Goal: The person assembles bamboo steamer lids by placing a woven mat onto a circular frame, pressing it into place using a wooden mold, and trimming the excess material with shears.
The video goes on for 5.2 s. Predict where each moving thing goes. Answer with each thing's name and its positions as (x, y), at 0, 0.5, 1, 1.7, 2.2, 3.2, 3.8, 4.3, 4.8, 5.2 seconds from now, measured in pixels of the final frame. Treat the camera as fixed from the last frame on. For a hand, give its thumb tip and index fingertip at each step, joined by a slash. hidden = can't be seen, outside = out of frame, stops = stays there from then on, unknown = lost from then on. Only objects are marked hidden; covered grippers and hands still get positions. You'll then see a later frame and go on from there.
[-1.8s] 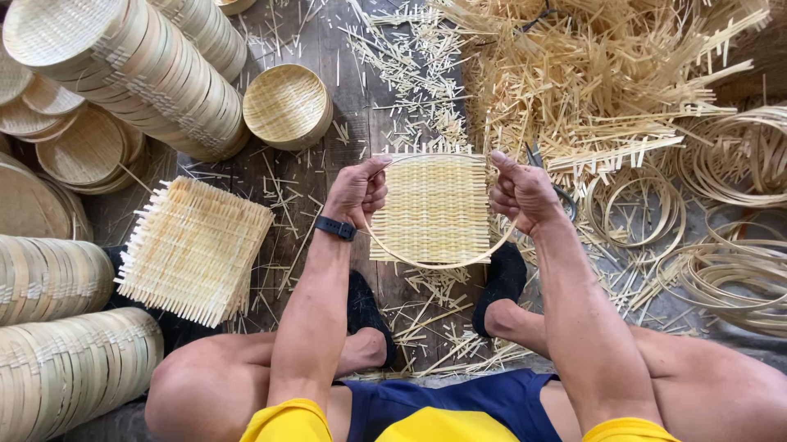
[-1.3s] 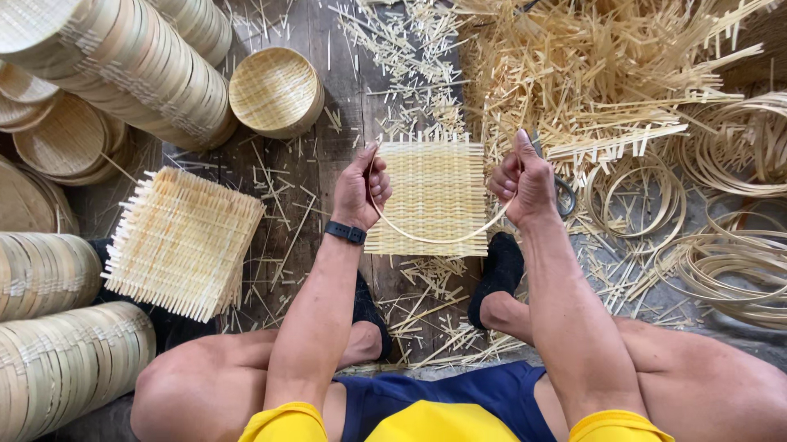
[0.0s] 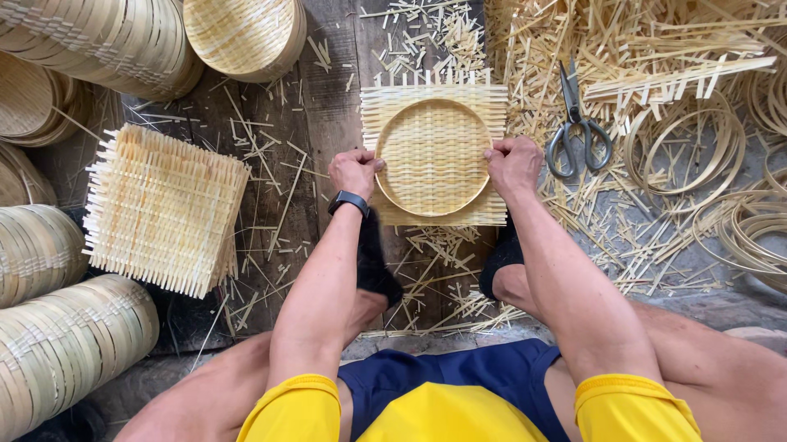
woven bamboo mat: (433, 153) (433, 153) (433, 153) (438, 159) (430, 189) (396, 170) (414, 167) (408, 178) (428, 179) (429, 178)
round wooden mold with handle: hidden hidden hidden hidden hidden (409, 164) (435, 147) (427, 162) (448, 162) (455, 160)
large metal shears: (574, 123) (574, 123) (574, 123) (574, 123) (574, 123) (557, 137) (552, 165) (487, 161) (505, 166) (508, 157)
left hand: (380, 162)/(372, 153) (385, 164)/(377, 158) (389, 147)/(377, 142) (428, 102)/(426, 100) (427, 101)/(423, 109) (399, 220)/(393, 185) (449, 180)/(419, 111) (446, 188)/(408, 135) (469, 184)/(443, 128) (475, 182)/(454, 127)
right hand: (489, 152)/(494, 145) (492, 153)/(499, 147) (472, 161)/(486, 142) (412, 184)/(412, 147) (447, 105)/(448, 123) (551, 177)/(573, 156) (532, 189)/(540, 190) (475, 189)/(488, 203) (512, 189)/(536, 170) (517, 169)/(541, 161)

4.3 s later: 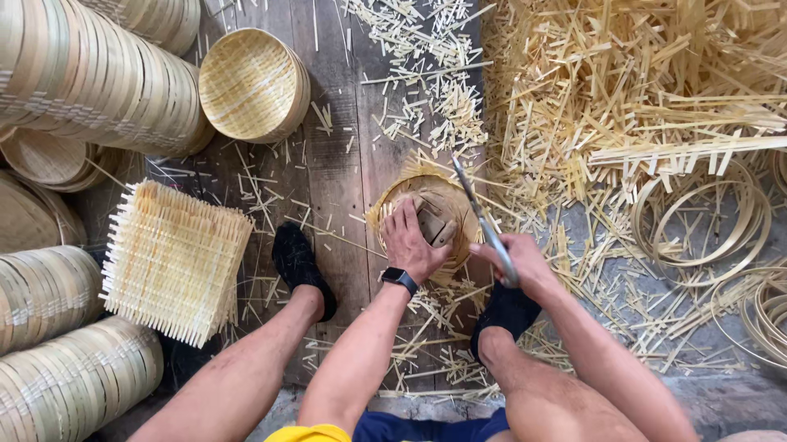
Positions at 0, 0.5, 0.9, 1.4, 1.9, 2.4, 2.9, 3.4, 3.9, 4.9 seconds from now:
woven bamboo mat: (424, 221) (445, 223) (453, 221) (455, 227) (449, 224) (444, 226) (447, 233) (446, 227) (442, 232) (439, 231)
round wooden mold with handle: (427, 221) (446, 223) (453, 221) (456, 227) (451, 223) (445, 227) (447, 233) (448, 228) (444, 234) (440, 232)
large metal shears: (484, 225) (512, 223) (517, 213) (525, 210) (524, 205) (519, 207) (501, 204) (496, 199) (502, 205) (508, 209)
left hand: (447, 246)/(407, 195) (469, 244)/(440, 191) (476, 242)/(451, 191) (466, 257)/(471, 202) (480, 236)/(442, 188) (468, 246)/(454, 193) (458, 263)/(472, 217) (468, 249)/(435, 199) (451, 267)/(451, 203) (467, 252)/(445, 196)
right hand: (473, 251)/(489, 264) (521, 246)/(548, 226) (528, 225)/(555, 216) (533, 213)/(555, 210) (537, 212)/(558, 208) (533, 217)/(553, 211) (514, 220)/(538, 202) (513, 218)/(535, 202) (516, 219)/(541, 209) (521, 218)/(543, 211)

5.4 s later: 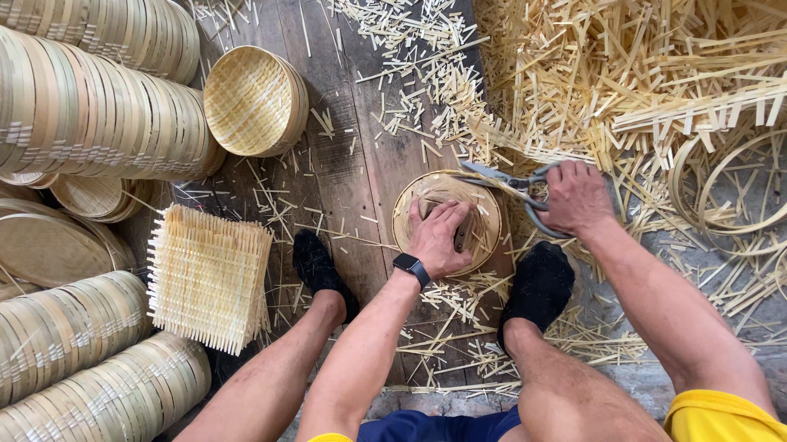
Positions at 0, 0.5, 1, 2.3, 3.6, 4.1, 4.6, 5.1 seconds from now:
woven bamboo mat: (448, 223) (447, 224) (467, 226) (456, 216) (415, 203) (401, 201) (267, 95) (246, 98)
round wooden mold with handle: (449, 223) (447, 224) (463, 233) (455, 216) (506, 233) (510, 251) (518, 245) (526, 242)
large metal shears: (521, 185) (586, 153) (593, 151) stops
left hand: (467, 255)/(471, 205) (463, 240)/(470, 209) (467, 175)/(458, 171) (430, 250)/(435, 246) (357, 182)/(373, 187) (457, 218)/(443, 194) (289, 158)/(299, 143) (272, 146)/(276, 133)
right hand: (539, 202)/(561, 180) (571, 183)/(608, 180) (506, 212)/(513, 207) (500, 234)/(498, 236) (565, 232)/(516, 221) (556, 255)/(523, 240) (566, 249)/(535, 230) (575, 239)/(546, 223)

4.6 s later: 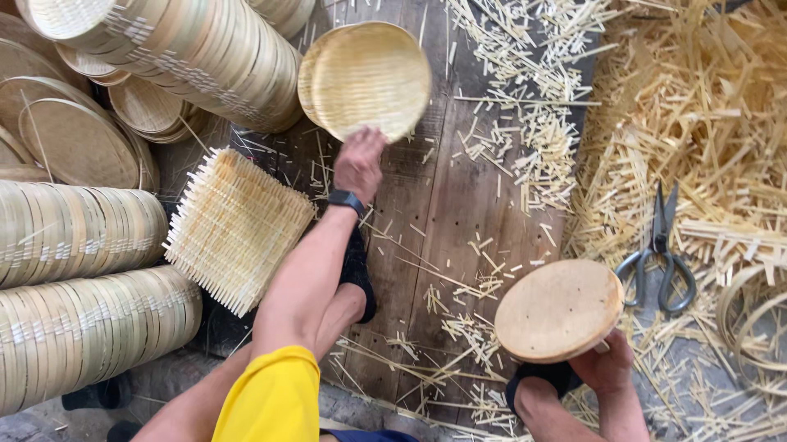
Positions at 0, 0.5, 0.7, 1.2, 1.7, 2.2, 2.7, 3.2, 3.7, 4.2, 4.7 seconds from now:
woven bamboo mat: (371, 82) (344, 76) (344, 78) (351, 77) stops
round wooden mold with handle: (559, 311) (565, 309) (559, 310) (526, 258) (576, 284) (524, 255) (507, 249) (514, 252) stops
woven bamboo mat: hidden hidden hidden (244, 228) (248, 236) (248, 246) (253, 243) (212, 294) (263, 281) (246, 300) (194, 281)
left hand: (371, 149)/(386, 138) (353, 130)/(361, 120) (353, 133)/(360, 119) (241, 227)/(238, 206) (287, 285)/(263, 262) (291, 298)/(293, 288) (232, 300)/(232, 301) (188, 336)/(185, 340) (242, 328)/(236, 331) (209, 335)/(208, 341) (160, 338)/(150, 328)
right hand: (613, 332)/(579, 301) (622, 325)/(589, 298) (616, 322)/(584, 298) (572, 270)/(553, 241) (605, 305)/(611, 270) (552, 297)/(562, 258) (551, 297)/(547, 295) (567, 336)/(561, 337) (538, 353)/(538, 353) (540, 362)/(543, 358) (538, 379)/(541, 360)

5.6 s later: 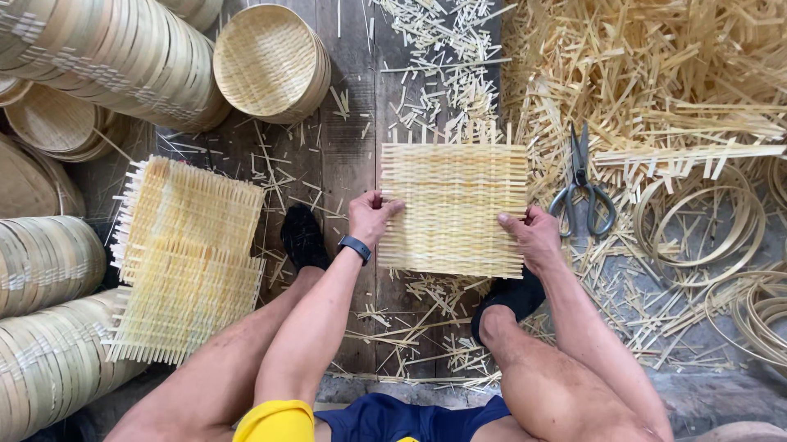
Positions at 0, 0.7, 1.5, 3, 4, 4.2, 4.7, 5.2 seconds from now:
woven bamboo mat: (453, 205) (455, 201) (444, 191) (460, 205) stops
thin bamboo hoop: hidden hidden hidden (594, 320) (445, 234) (444, 263) (450, 259) (448, 204)
left hand: (401, 203)/(395, 198) (441, 259)/(461, 211) (445, 255)/(462, 215) (543, 294)/(561, 280) (341, 196)/(373, 204) (350, 190)/(368, 208) (377, 187)/(371, 214) (389, 187)/(386, 183)
right hand: (500, 218)/(505, 211) (500, 213)/(510, 213) (562, 206)/(569, 207) (638, 317)/(687, 292) (557, 218)/(524, 216) (567, 216)/(524, 227) (540, 200)/(539, 239) (507, 200)/(515, 194)

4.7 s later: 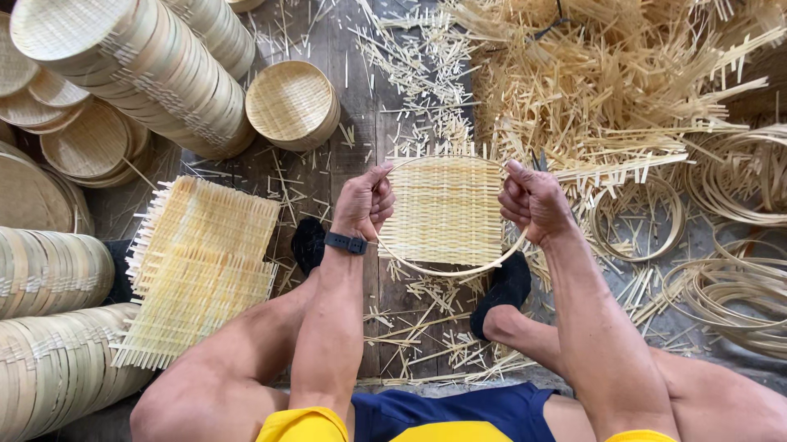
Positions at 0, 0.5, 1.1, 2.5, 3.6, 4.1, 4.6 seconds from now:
woven bamboo mat: (441, 207) (441, 207) (441, 207) (438, 190) (427, 213) (426, 214) (421, 205)
thin bamboo hoop: (448, 216) (434, 193) (435, 195) (439, 191) (430, 198) stops
left hand: (385, 162)/(381, 185) (383, 182)/(379, 179) (387, 193)/(381, 190) (432, 153)/(430, 143) (428, 148)/(421, 160) (403, 148)/(400, 166) (419, 161)/(408, 165)
right hand: (513, 162)/(515, 192) (481, 186)/(487, 182) (482, 194)/(487, 189) (410, 238)/(414, 191) (452, 149)/(452, 166) (467, 153)/(464, 179) (655, 134)/(661, 157)

